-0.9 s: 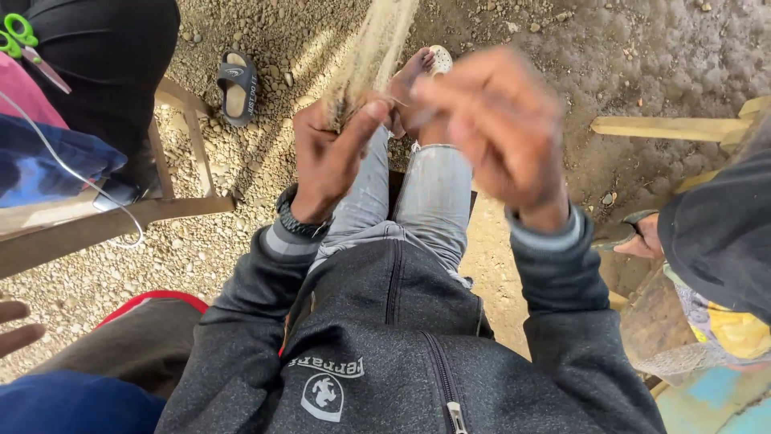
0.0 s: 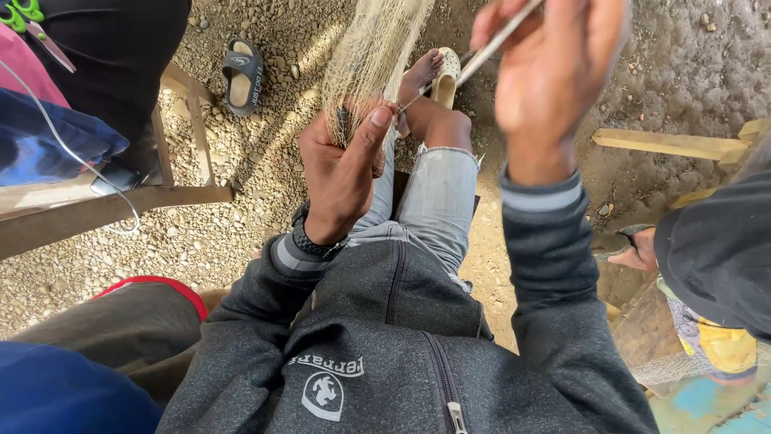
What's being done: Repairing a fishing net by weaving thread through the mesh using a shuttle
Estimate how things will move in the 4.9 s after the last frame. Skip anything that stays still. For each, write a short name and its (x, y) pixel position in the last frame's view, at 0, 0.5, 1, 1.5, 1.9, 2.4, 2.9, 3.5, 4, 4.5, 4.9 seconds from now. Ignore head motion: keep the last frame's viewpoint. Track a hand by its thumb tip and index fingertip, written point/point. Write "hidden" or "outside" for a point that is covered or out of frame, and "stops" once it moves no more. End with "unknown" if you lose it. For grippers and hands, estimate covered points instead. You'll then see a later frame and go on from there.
beige fishing net: (371, 66) (374, 69) (382, 82) (359, 74) (367, 77) (356, 59) (348, 62) (347, 65) (376, 69) (378, 73) (391, 82)
netting shuttle with thread: (496, 41) (495, 20) (499, 103) (502, 162) hidden hidden hidden (378, 120) (447, 178) (505, 226) (610, 264)
left hand: (384, 112)/(389, 122) (399, 126)/(393, 124) (395, 132)/(377, 142) (369, 116)/(365, 118) (372, 122)/(363, 121) (356, 118)/(351, 108) (327, 116)/(341, 111) (328, 105)/(337, 114) (356, 132)/(371, 137) (376, 147)/(377, 137) (399, 157)/(396, 144)
right hand: outside outside (501, 181)/(494, 162) (483, 149)/(485, 160) (478, 160)/(479, 151) (501, 210)/(478, 221) (405, 162)/(383, 168) (395, 114)/(391, 113) (356, 163)/(360, 137) (489, 232)/(494, 196) (617, 268)/(626, 257)

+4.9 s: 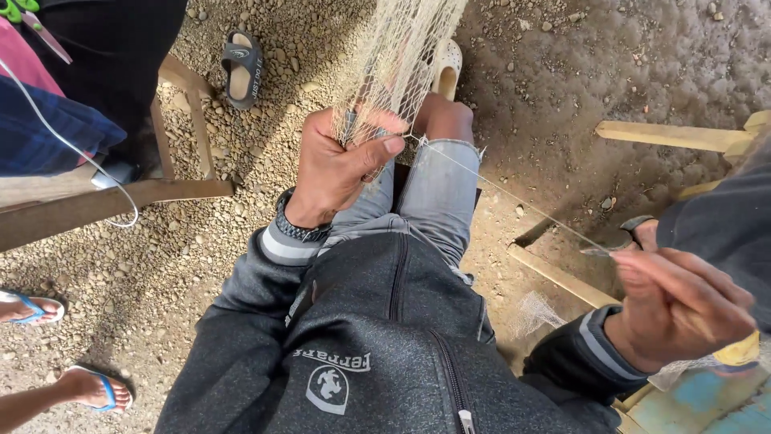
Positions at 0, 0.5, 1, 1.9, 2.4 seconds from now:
beige fishing net: (395, 66) (358, 45) (369, 49) (378, 53) (367, 51)
netting shuttle with thread: (614, 254) hidden hidden hidden (744, 232)
left hand: (402, 143)/(399, 131) (355, 112)/(357, 100) (356, 135)/(360, 125) (366, 134)/(364, 125) (367, 125)/(371, 119)
right hand: (622, 258)/(631, 247) (539, 172)/(510, 143) (398, 76)/(385, 79) (420, 107)/(402, 93) (756, 253)/(715, 232)

